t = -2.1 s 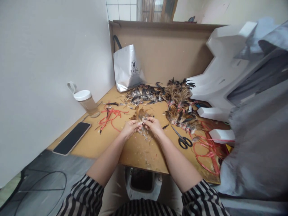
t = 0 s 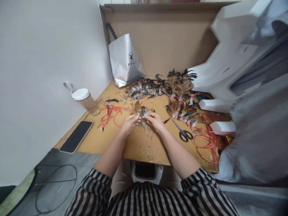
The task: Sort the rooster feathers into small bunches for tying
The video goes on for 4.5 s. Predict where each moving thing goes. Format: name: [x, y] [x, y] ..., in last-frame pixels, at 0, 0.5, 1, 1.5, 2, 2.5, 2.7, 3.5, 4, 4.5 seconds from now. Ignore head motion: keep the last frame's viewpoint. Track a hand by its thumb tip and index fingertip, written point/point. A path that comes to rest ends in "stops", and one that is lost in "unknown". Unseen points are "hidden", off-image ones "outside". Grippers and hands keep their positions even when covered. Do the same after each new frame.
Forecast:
small bunch of brown rooster feathers: [138, 109] [141, 112] [142, 113] [132, 106] [132, 106] [134, 108] [136, 109] [137, 110] [138, 110] [140, 111]
left hand: [139, 117]/[140, 118] [142, 120]/[143, 120] [143, 120]/[143, 123] [135, 114]/[135, 115] [135, 114]/[135, 115] [136, 116]/[137, 114] [138, 117]/[139, 115] [138, 117]/[139, 116] [140, 118]/[141, 117] [140, 120]/[142, 119]
right hand: [145, 116]/[147, 118] [142, 118]/[145, 119] [143, 118]/[146, 119] [140, 126]/[141, 126] [144, 125]/[143, 127] [147, 116]/[148, 117] [143, 118]/[145, 119] [141, 123]/[142, 124] [146, 116]/[146, 118] [144, 115]/[144, 119]

